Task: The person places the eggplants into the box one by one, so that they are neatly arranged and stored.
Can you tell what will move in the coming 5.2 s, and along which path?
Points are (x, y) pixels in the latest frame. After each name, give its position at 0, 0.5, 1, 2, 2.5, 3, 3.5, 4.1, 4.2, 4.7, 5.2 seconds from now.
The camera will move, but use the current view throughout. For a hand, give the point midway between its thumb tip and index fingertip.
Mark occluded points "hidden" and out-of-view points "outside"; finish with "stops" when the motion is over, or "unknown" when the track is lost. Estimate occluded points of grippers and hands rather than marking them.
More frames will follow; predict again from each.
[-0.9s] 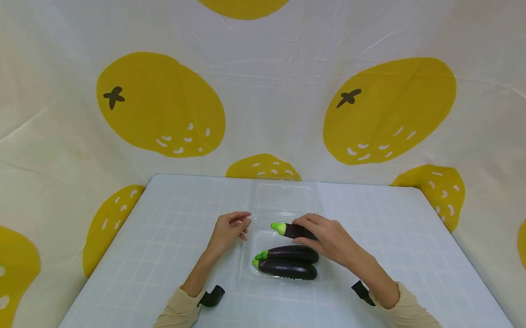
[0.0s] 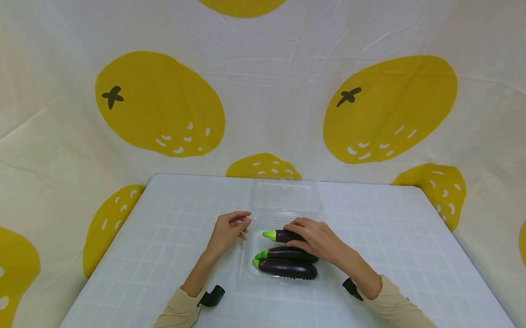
left hand: (249, 220) (250, 219) (249, 220) (249, 219) (245, 215) (245, 203) (248, 202) (250, 202) (250, 202) (249, 199) (249, 196)
right hand: (285, 241) (282, 240) (284, 240) (311, 231) (320, 223) (321, 211) (320, 205) (320, 205) (320, 204) (323, 202) (326, 200)

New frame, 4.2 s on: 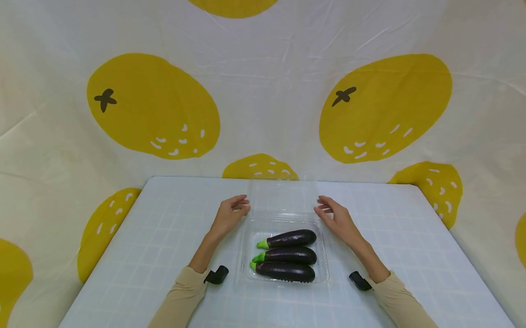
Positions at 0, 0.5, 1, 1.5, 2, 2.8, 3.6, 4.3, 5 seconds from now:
clear plastic box with hinged lid: (284, 225) (284, 224) (284, 225) (284, 224) (286, 225) (287, 234) (287, 246) (287, 249) (287, 250)
left hand: (246, 203) (246, 201) (245, 198) (245, 198) (244, 199) (238, 207) (242, 226) (240, 241) (239, 274)
right hand: (317, 205) (320, 202) (323, 201) (326, 201) (329, 206) (333, 218) (332, 233) (334, 254) (334, 281)

